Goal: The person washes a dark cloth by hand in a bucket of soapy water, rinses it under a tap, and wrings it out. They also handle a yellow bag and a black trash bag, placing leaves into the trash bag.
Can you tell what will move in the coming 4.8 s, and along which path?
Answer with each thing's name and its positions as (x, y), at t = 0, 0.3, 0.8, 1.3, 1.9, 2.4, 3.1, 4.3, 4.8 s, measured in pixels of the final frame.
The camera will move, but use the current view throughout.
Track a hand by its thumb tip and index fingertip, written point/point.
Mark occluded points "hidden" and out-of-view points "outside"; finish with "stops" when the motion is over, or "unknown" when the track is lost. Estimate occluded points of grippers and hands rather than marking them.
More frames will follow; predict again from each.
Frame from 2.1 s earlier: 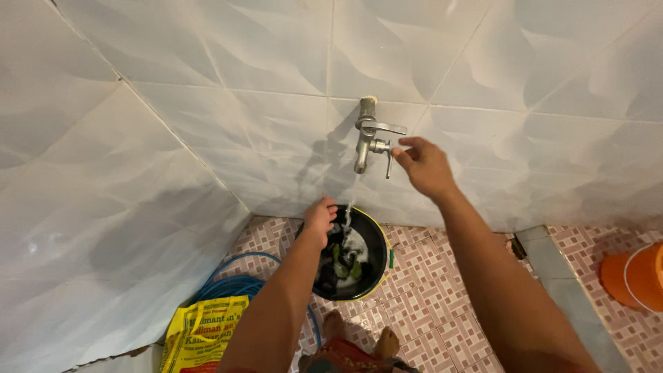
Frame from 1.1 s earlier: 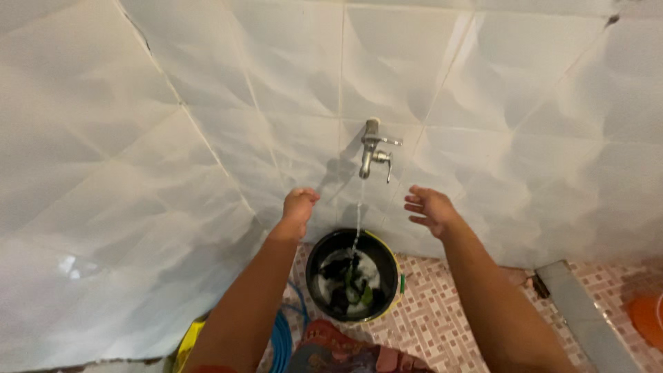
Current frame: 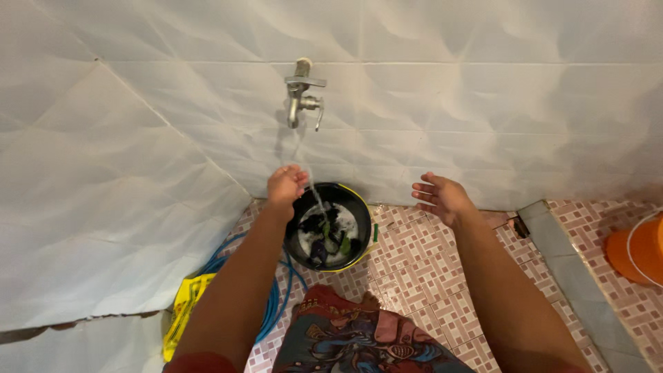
chrome tap lever: (306, 81) (306, 81) (303, 81) (307, 78) (302, 83) (294, 96) hidden hidden hidden
left hand: (295, 168)/(297, 167) (291, 110)/(271, 88) (315, 90)/(317, 87) (318, 85)/(318, 84) (312, 86)/(312, 88) (257, 158)/(247, 135) (282, 263)/(280, 261) (284, 263)/(282, 260) (286, 259)/(285, 257)
right hand: (430, 174)/(422, 178) (447, 177)/(437, 181) (442, 202)/(435, 206) (433, 213)/(429, 216) (413, 199)/(411, 201) (354, 210)/(356, 217) (318, 242)/(325, 224) (320, 232)/(328, 220) (313, 241)/(322, 225)

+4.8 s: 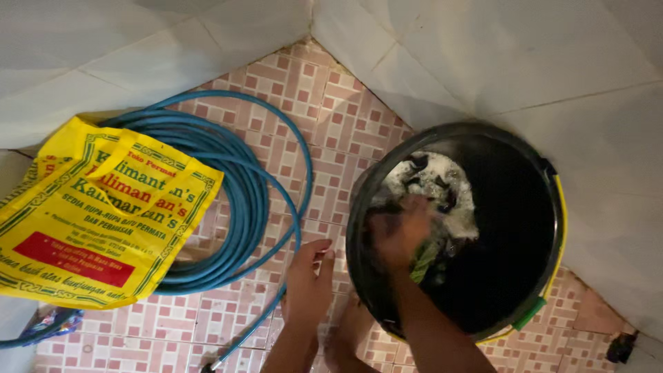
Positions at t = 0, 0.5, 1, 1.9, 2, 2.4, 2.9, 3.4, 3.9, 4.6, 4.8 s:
left hand: (331, 253)/(328, 242) (324, 259)/(323, 248) (337, 302)/(332, 288) outside outside outside outside outside outside outside outside
right hand: (381, 217)/(414, 200) (407, 241)/(442, 228) (445, 249)/(438, 254) outside outside outside outside outside outside outside outside

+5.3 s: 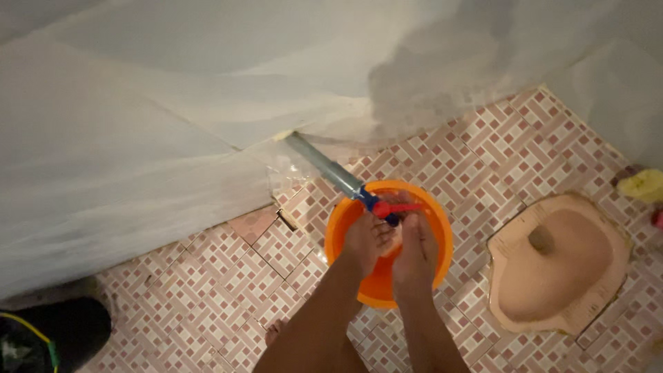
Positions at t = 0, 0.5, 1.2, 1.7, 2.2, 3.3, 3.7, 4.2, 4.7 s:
red tap handle: (397, 208) (397, 208) (397, 208) (390, 206) (380, 186) hidden hidden hidden hidden
left hand: (370, 210)/(385, 219) (412, 179)/(421, 187) (387, 242)/(394, 245) (300, 224)/(304, 233) outside outside outside outside outside
right hand: (415, 213)/(401, 194) (458, 275)/(453, 267) (378, 205)/(372, 206) (389, 220)/(393, 209) (300, 220)/(330, 188) outside outside outside outside

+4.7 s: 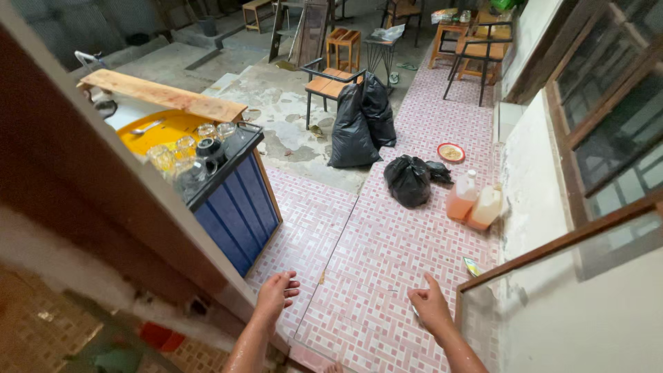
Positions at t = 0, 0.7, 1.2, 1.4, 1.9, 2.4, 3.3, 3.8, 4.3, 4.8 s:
large black trash bag: (351, 133) (351, 133) (351, 133) (351, 133) (351, 133) (352, 134) (350, 137) (345, 128) (325, 136) (297, 138)
left hand: (284, 276)/(294, 276) (306, 175)/(310, 179) (305, 139)/(309, 144) (305, 125)/(307, 131) (319, 82)/(322, 86) (318, 100)/(320, 106) (324, 116)/(326, 121) (317, 83)/(315, 90) (315, 91)/(314, 96) (280, 81)/(280, 88)
right hand: (410, 295)/(426, 277) (439, 218)/(447, 217) (393, 138)/(393, 141) (391, 128)/(392, 132) (386, 105)/(389, 111) (359, 82)/(360, 79) (349, 97)/(351, 99) (342, 77)/(345, 78) (324, 70)/(327, 71) (301, 66)/(301, 69)

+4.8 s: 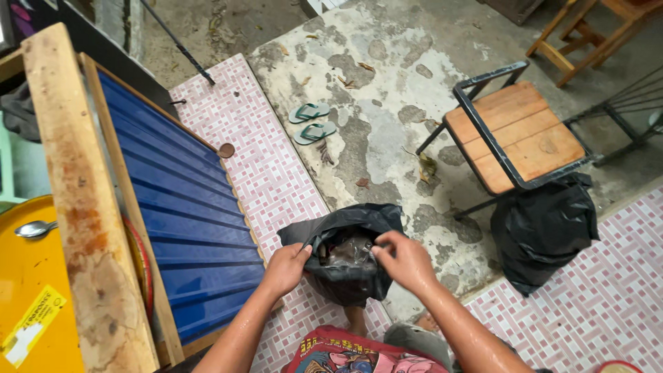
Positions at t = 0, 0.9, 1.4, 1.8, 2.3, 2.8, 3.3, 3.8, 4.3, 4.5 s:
large black trash bag: (344, 252) (317, 200) (297, 168) (288, 121) (305, 64) (347, 57) (342, 60) (348, 54) (352, 50) (350, 46)
shriveled brown leaf with long stem: (324, 154) (324, 154) (324, 154) (324, 154) (324, 154) (324, 154) (324, 154) (339, 146) (361, 46) (335, 37)
left hand: (309, 247)/(303, 259) (240, 137)/(242, 150) (209, 87)/(214, 103) (220, 33)/(221, 48) outside (305, 30)/(302, 40) (316, 55)/(311, 61) (314, 55)/(310, 62) (313, 38)/(312, 48) (309, 35)/(309, 46)
right hand: (371, 255)/(376, 243) (352, 153)/(352, 161) (314, 88)/(316, 104) (319, 42)/(314, 49) outside/(337, 1) (371, 16)/(373, 21) (329, 135)/(335, 140) (342, 134)/(345, 137) (366, 42)/(367, 44) (337, 32)/(339, 33)

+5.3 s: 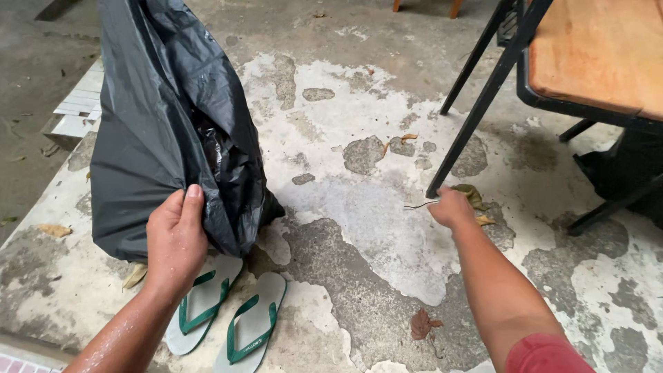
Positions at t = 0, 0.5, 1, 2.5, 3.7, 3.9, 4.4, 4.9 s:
large black trash bag: (178, 140) (184, 154) (170, 138) (144, 148) (377, 159) (376, 159) (367, 157) (346, 171)
large green leaf: (467, 195) (462, 194) (437, 206) (88, 92) (408, 86) (402, 85) (374, 103) (351, 99)
small dry yellow leaf: (484, 220) (484, 220) (484, 220) (484, 220) (464, 214) (473, 218) (452, 152) (365, 103)
left hand: (195, 188)/(204, 218) (222, 218)/(222, 244) (198, 188)/(199, 217) (22, 103)/(66, 153) (327, 165)/(344, 180) (318, 158)/(333, 177) (274, 96)/(296, 113) (314, 121)/(332, 140)
right hand: (429, 205)/(438, 191) (437, 208)/(452, 194) (445, 193)/(448, 202) (270, 62)/(269, 78) (463, 229)/(470, 217) (462, 232)/(479, 214) (461, 146)/(454, 152) (436, 104)/(431, 92)

